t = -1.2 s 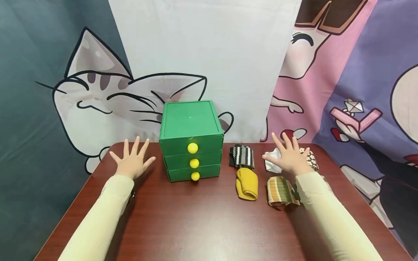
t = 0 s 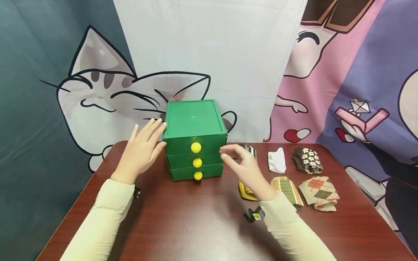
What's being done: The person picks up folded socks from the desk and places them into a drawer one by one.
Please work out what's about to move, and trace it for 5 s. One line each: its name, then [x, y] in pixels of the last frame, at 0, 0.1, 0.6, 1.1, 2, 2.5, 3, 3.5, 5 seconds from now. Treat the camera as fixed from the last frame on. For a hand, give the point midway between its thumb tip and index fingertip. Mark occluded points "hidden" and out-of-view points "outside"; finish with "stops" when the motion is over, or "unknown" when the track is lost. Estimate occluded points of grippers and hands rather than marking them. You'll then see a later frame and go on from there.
green drawer with yellow knob: [196, 144] [196, 144] [196, 144] [195, 145] [197, 163] [199, 172] stops
right hand: [221, 153] [213, 153] [194, 151] [193, 151] [196, 174] [198, 185] [198, 191] [208, 194] [253, 149]

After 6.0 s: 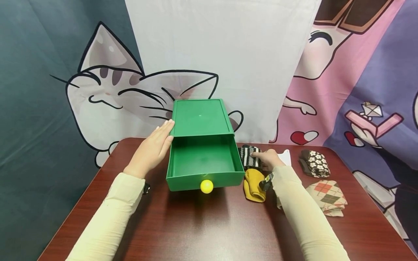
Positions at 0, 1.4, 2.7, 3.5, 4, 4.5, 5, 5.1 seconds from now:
black and white striped socks: [250, 157] [257, 140] [234, 127] [198, 147] [196, 157] [191, 159] stops
right hand: [254, 157] [262, 137] [239, 119] [202, 139] [200, 150] [201, 152] [201, 151] [203, 149]

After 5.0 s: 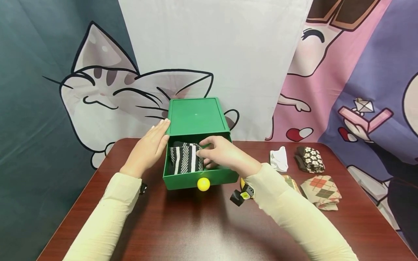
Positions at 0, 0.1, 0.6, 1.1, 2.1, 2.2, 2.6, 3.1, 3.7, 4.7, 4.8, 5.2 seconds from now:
mustard yellow socks: [244, 183] [244, 183] [244, 183] [244, 183] [251, 181] [251, 181] [250, 181] [249, 182] [248, 178] [256, 159] [257, 155] [260, 144]
right hand: [197, 149] [199, 147] [220, 138] [250, 146] unknown

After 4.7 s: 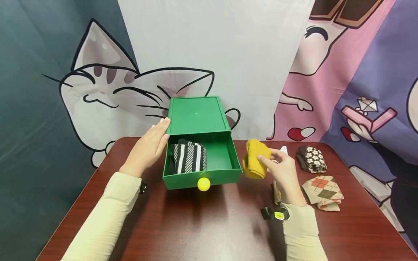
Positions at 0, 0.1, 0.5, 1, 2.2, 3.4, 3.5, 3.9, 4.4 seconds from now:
mustard yellow socks: [257, 159] [257, 156] [261, 145] [254, 130] [215, 148] [219, 150] stops
right hand: [262, 154] [264, 151] [269, 139] [263, 123] [218, 138] [236, 137] [237, 140] [233, 170] [206, 193]

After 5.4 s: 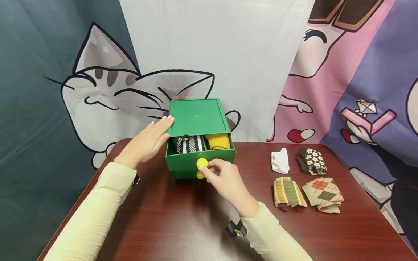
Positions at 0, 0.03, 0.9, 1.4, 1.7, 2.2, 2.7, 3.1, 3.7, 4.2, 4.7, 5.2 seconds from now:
green drawer with yellow knob: [201, 157] [200, 157] [199, 143] stops
green drawer with yellow knob: hidden hidden [199, 159] [199, 159] [199, 159] [200, 162] [202, 179] [202, 192] [203, 196] stops
right hand: [200, 171] [200, 170] [198, 150] [201, 160] [199, 165] [198, 172] [201, 195] [202, 213] [203, 218] [223, 198] [252, 159] [272, 150]

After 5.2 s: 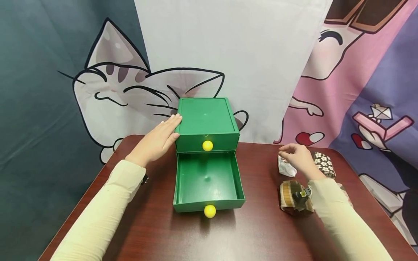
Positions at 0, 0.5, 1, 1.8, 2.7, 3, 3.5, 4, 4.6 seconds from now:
white socks: [286, 166] [286, 163] [285, 163] [282, 162] [268, 155] [262, 152] [233, 160] [205, 171] [192, 186]
right hand: [280, 152] [291, 162] [290, 166] [285, 164] [271, 151] [263, 148] [239, 155] [212, 167] [197, 180]

